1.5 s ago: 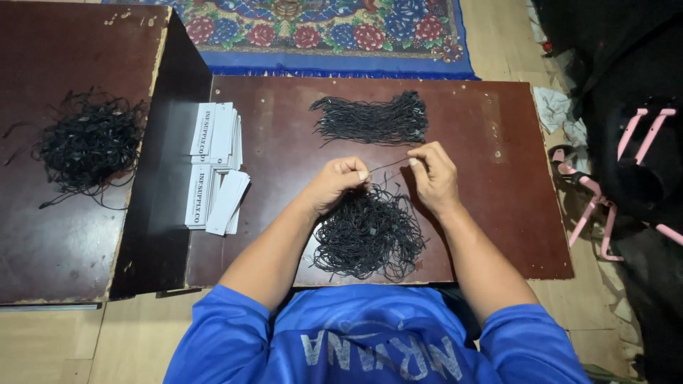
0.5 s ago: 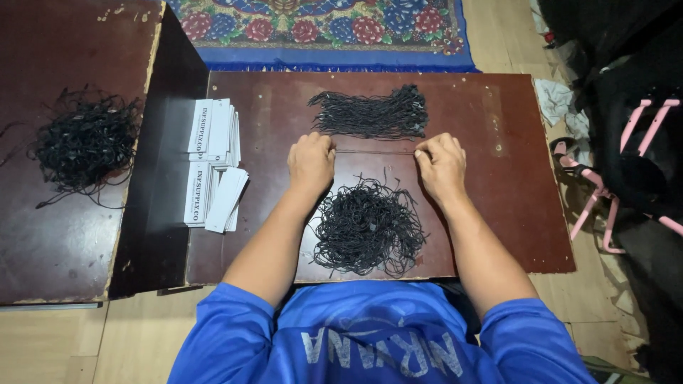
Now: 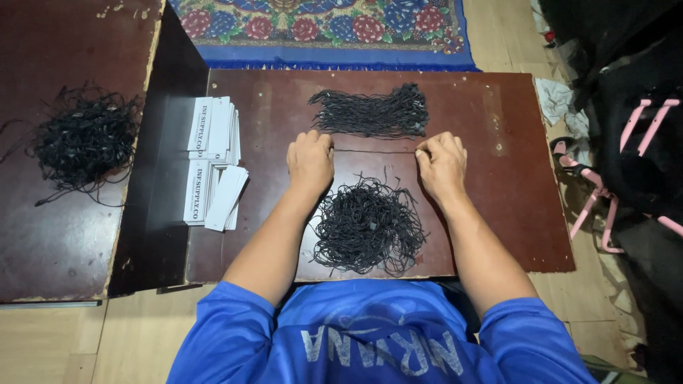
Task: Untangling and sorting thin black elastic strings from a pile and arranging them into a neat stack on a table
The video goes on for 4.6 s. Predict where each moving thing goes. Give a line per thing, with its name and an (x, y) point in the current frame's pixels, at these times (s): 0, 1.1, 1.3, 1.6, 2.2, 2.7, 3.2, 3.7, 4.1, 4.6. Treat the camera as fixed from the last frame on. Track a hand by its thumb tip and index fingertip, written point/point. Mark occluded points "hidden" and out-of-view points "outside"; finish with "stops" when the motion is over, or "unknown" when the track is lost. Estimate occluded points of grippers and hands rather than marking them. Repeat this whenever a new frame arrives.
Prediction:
thin black elastic string: (375, 151) (373, 150) (374, 151) (377, 151) (376, 150) (375, 150) (374, 149) (374, 150) (375, 144) (373, 136)
left hand: (329, 153)/(327, 151) (321, 142)/(321, 145) (316, 144)/(318, 141) (328, 153)/(328, 151) (329, 155)/(330, 156) (329, 153)/(331, 158) (331, 154)/(330, 157) (331, 155)/(330, 158) (332, 158)/(330, 151) (342, 161)/(327, 139)
right hand: (420, 153)/(420, 151) (423, 153)/(423, 149) (435, 152)/(430, 144) (435, 152)/(426, 152) (416, 154)/(418, 140) (412, 157)/(418, 141) (414, 156)/(418, 154) (418, 153)/(421, 155) (416, 155)/(419, 147) (410, 158)/(418, 141)

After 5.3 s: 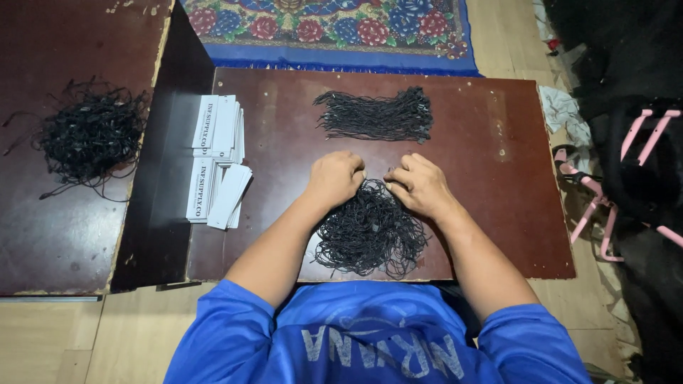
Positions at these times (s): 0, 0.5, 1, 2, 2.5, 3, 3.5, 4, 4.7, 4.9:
left hand: (364, 174)/(359, 171) (366, 171)/(362, 168) (376, 196)/(372, 187) (370, 178)/(371, 175) (370, 178)/(370, 175) (373, 177)/(371, 174) (378, 184)/(384, 171) (378, 183)/(386, 174) (387, 200)/(387, 196) (385, 194)/(384, 187)
right hand: (385, 185)/(389, 180) (383, 192)/(386, 183) (386, 185)/(393, 182) (393, 184)/(395, 180) (394, 174)/(391, 170) (386, 181)/(386, 176) (379, 189)/(381, 183) (383, 186)/(385, 184) (392, 173)/(393, 173) (396, 170)/(395, 167)

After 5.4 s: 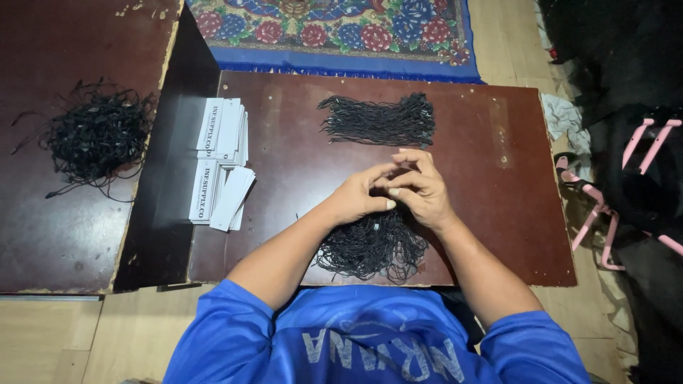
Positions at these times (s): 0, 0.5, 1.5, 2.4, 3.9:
thin black elastic string: (388, 194) (386, 183) (386, 174) (387, 174) (385, 164)
left hand: (392, 206)/(401, 165) (389, 189)/(391, 191) (380, 186)/(386, 184) (382, 189)/(389, 187) (360, 163)/(352, 166)
right hand: (390, 187)/(390, 185) (411, 165)/(409, 161) (419, 163)/(418, 160) (415, 165)/(414, 162) (427, 158)/(426, 155)

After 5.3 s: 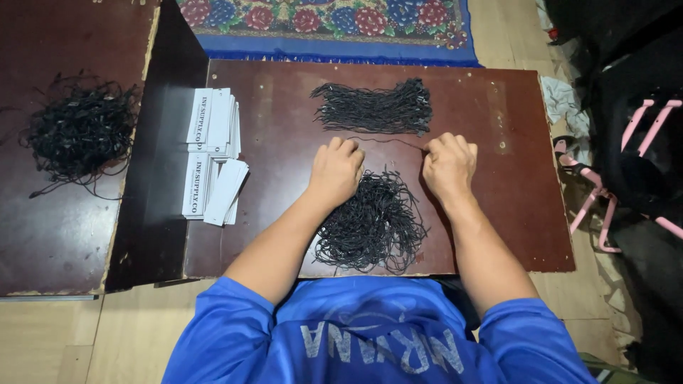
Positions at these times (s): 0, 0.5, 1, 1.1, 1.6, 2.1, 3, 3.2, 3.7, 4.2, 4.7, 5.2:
left hand: (360, 166)/(361, 159) (359, 168)/(356, 149) (360, 168)/(356, 147) (361, 167)/(360, 148) (367, 167)/(365, 149) (378, 198)/(374, 177) (367, 171)/(367, 161) (365, 175)/(358, 170) (363, 176)/(360, 172) (360, 173)/(358, 171) (362, 167)/(354, 167) (359, 167)/(360, 164)
right hand: (434, 154)/(428, 152) (426, 154)/(425, 144) (424, 153)/(423, 141) (419, 153)/(416, 144) (398, 162)/(401, 145) stops

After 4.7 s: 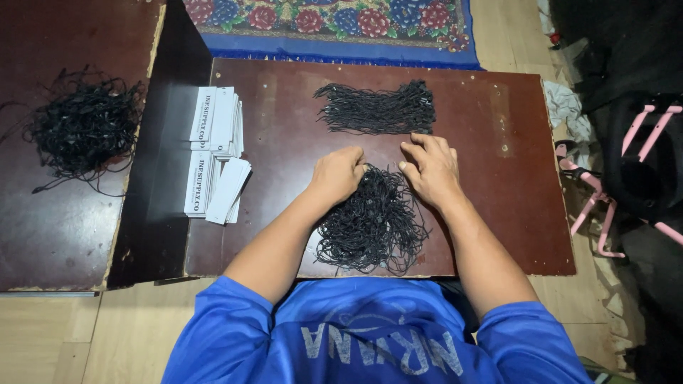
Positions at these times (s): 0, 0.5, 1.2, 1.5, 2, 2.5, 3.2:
thin black elastic string: hidden hidden (371, 168) (371, 166) (378, 172) (380, 173) (385, 177)
left hand: (364, 167)/(356, 167) (362, 167)/(363, 164) (362, 166)/(364, 163) (364, 160)/(367, 156) (379, 174)/(380, 161) (380, 176)/(383, 159) (385, 191)/(384, 187)
right hand: (402, 164)/(403, 147) (402, 164)/(403, 147) (402, 164)/(403, 147) (403, 161)/(400, 149) (380, 180)/(378, 175) (381, 179)/(381, 175) (386, 175)/(392, 177)

